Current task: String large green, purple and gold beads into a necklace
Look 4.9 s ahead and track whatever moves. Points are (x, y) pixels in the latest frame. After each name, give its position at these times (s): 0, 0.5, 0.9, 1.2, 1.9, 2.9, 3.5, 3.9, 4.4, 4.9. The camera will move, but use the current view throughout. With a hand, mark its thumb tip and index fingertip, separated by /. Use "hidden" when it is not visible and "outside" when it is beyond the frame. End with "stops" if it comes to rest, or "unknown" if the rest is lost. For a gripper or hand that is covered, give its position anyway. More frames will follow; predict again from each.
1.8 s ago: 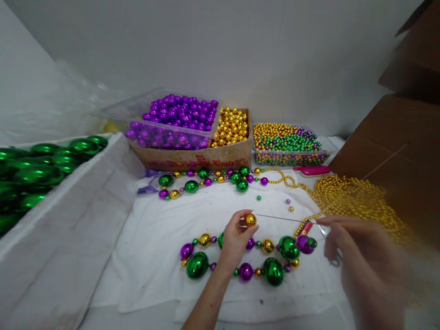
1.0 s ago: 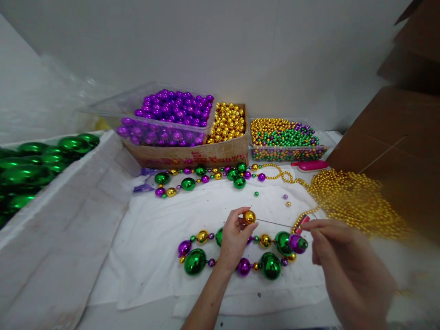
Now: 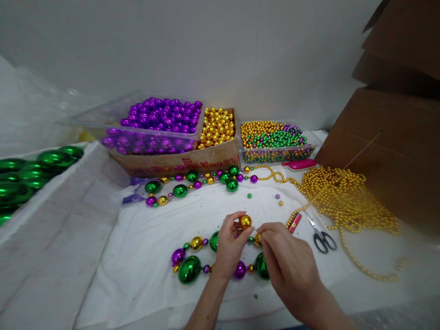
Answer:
long beading needle: (255, 229) (257, 192) (237, 153) (245, 162) (263, 182) (302, 192) (293, 194) (293, 198) (255, 207) (252, 213)
partly strung large-bead necklace: (235, 257) (234, 254) (242, 240) (241, 238) (238, 240) (232, 254) stops
large gold bead: (245, 222) (264, 194) (274, 170) (267, 183) (280, 214) (278, 232) stops
small purple bead: (278, 196) (278, 196) (278, 196) (278, 196) (278, 196) (278, 196) (278, 196) (271, 191) (237, 197) (232, 198)
left hand: (252, 229)/(246, 215) (244, 195)/(243, 191) (265, 158)/(268, 157) (262, 166)/(264, 174) (275, 179)/(276, 187) (248, 234)/(246, 224) (271, 198)/(274, 198) (275, 195)/(278, 193) (236, 199)/(235, 195) (230, 200)/(229, 196)
right hand: (268, 246)/(254, 245) (273, 197)/(271, 200) (284, 171)/(283, 174) (280, 180)/(272, 179) (282, 196)/(280, 199) (305, 200)/(303, 203) (299, 209)/(298, 214) (300, 211)/(297, 213) (276, 224)/(271, 225) (273, 232)/(269, 234)

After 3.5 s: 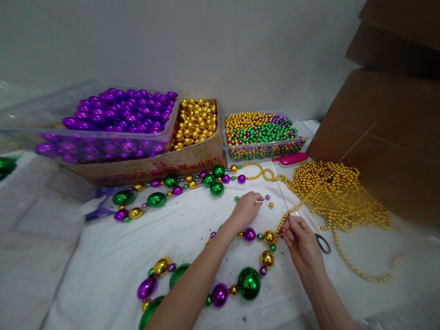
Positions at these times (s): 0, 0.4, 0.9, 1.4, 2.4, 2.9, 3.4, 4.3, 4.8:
long beading needle: (283, 199) (283, 204) (240, 219) (237, 228) (248, 203) (226, 196) (233, 186) (282, 194) (262, 206)
large gold bead: (270, 237) (270, 237) (270, 237) (270, 237) (270, 237) (270, 237) (260, 225) (272, 237) (272, 237)
small purple bead: (267, 197) (260, 194) (221, 206) (215, 208) (268, 221) (255, 217) (256, 201) (276, 234) (276, 234)
left hand: (260, 203)/(264, 202) (265, 198)/(267, 195) (219, 209)/(218, 204) (212, 212)/(210, 207) (216, 187)/(215, 188) (247, 208)/(251, 203) (248, 189)/(250, 193) (227, 207)/(230, 205) (226, 195)/(220, 187)
right hand: (290, 218)/(289, 222) (292, 219)/(288, 220) (264, 241)/(260, 239) (260, 252)/(257, 251) (271, 228)/(270, 230) (257, 220)/(256, 216) (258, 200)/(253, 196) (295, 214)/(295, 216) (284, 222)/(287, 231)

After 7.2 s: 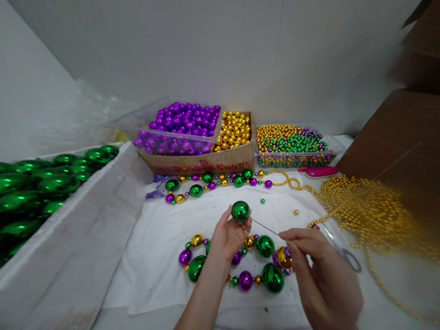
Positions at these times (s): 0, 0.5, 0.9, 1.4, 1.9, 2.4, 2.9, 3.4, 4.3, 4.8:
long beading needle: (266, 227) (269, 228) (268, 228) (264, 226) (258, 222) (246, 205) (248, 187) (258, 174) (343, 165) (365, 165)
large gold bead: (284, 257) (284, 257) (284, 257) hidden hidden hidden (283, 228) (282, 220) (278, 228) hidden
large green bead: (241, 212) (242, 212) (241, 213) (242, 214) (244, 215) (256, 210) (267, 201) (275, 209) (272, 212) (273, 213)
left hand: (233, 207)/(244, 210) (236, 208)/(245, 210) (236, 209)/(244, 210) (237, 209)/(245, 210) (240, 209)/(245, 211) (251, 205)/(253, 204) (263, 185)/(266, 188) (270, 177)/(274, 181) (277, 215)/(281, 211) (279, 219)/(283, 213)
right hand: (295, 249)/(287, 250) (290, 252)/(282, 250) (289, 251)/(281, 252) (279, 246)/(271, 249) (268, 233)/(259, 237) (269, 215)/(267, 221) (280, 203)/(274, 204) (275, 199)/(274, 200) (311, 185)/(309, 187) (328, 188)/(325, 188)

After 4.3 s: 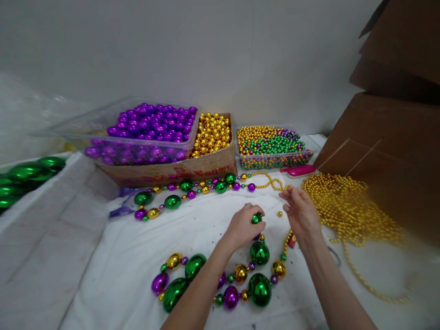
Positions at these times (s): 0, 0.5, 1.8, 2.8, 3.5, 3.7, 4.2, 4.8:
long beading needle: (319, 168) (339, 168) (335, 152) (294, 203) (275, 198) (279, 197) (287, 198) (269, 213)
partly strung large-bead necklace: (223, 272) (223, 270) (222, 274) (211, 275) (215, 268) stops
large gold bead: (261, 238) hidden (275, 256) (257, 251) stops
small purple bead: (257, 237) hidden (286, 249) (267, 245) stops
large green bead: (256, 218) (259, 219) (289, 245) (278, 234) stops
small gold bead: (280, 214) (280, 214) (280, 214) (280, 214) (280, 214) (280, 214) (281, 212) (245, 209)
left hand: (261, 223)/(264, 218) (263, 227)/(267, 220) (200, 246)/(201, 247) (260, 243)/(263, 248) (280, 229)/(281, 226) (288, 237)/(289, 246) (282, 214)/(284, 209) (244, 211)/(245, 207)
right hand: (292, 190)/(290, 192) (308, 191)/(304, 191) (331, 187)/(325, 174) (306, 215)/(305, 215) (292, 212)/(291, 216) (293, 209)/(292, 213) (310, 216)/(314, 226) (294, 219)/(293, 219)

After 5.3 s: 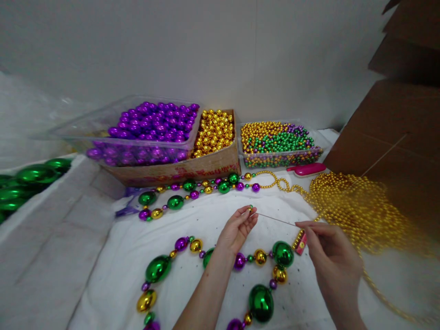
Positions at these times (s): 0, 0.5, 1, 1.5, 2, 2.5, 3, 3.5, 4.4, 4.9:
long beading needle: (276, 219) (257, 211) (254, 203) (256, 201) (276, 194) (287, 197) (274, 222) (272, 226) (268, 233) (258, 211)
small gold bead: (251, 212) (260, 211) (274, 214) (281, 226) (289, 238) stops
medium purple bead: (256, 187) (256, 187) (256, 187) (256, 187) (256, 187) (256, 196) (242, 209) (242, 209) (249, 212) (266, 213)
left hand: (250, 213)/(249, 209) (259, 211)/(258, 209) (263, 203)/(264, 207) (266, 203)/(266, 206) (258, 189)/(259, 186) (254, 192)/(258, 193) (239, 205)/(241, 205) (239, 206)/(241, 205) (247, 210)/(249, 207) (257, 207)/(263, 206)
right hand: (307, 232)/(306, 230) (281, 222)/(279, 222) (267, 214)/(263, 211) (271, 213)/(272, 215) (301, 204)/(298, 207) (313, 208)/(310, 209) (304, 236)/(300, 237) (299, 242)/(293, 242) (284, 255)/(276, 253) (277, 221)/(273, 221)

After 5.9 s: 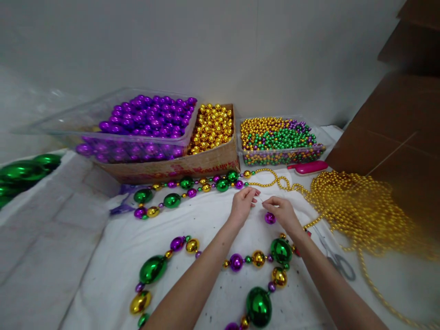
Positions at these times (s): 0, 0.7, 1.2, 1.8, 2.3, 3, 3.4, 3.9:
long beading needle: (246, 188) (267, 198) (261, 207) (260, 212) (257, 211) (239, 192) (238, 176) (304, 163)
large green bead: (280, 251) (280, 251) (280, 251) (280, 251) (280, 251) (280, 251) (280, 251) (264, 246)
small gold bead: (283, 237) (283, 237) hidden hidden hidden hidden hidden (256, 233)
medium purple bead: (270, 217) (283, 224) (285, 231) (287, 234) (282, 234) (272, 228) (273, 227) (248, 232)
small green bead: hidden (250, 203) (235, 198) (231, 200) (241, 202) (263, 223) (268, 218) hidden
left hand: (256, 191)/(260, 194) (254, 208)/(251, 205) (234, 201)/(236, 195) (230, 202)/(230, 196) (239, 205)/(237, 199) (248, 190)/(253, 195) (257, 198)/(257, 186) (263, 211)/(260, 213)
right hand: (264, 200)/(263, 198) (280, 202)/(281, 206) (282, 215)/(284, 221) (283, 220)/(285, 227) (277, 220)/(278, 227) (263, 205)/(261, 204) (261, 202)/(263, 207) (283, 187)/(282, 190)

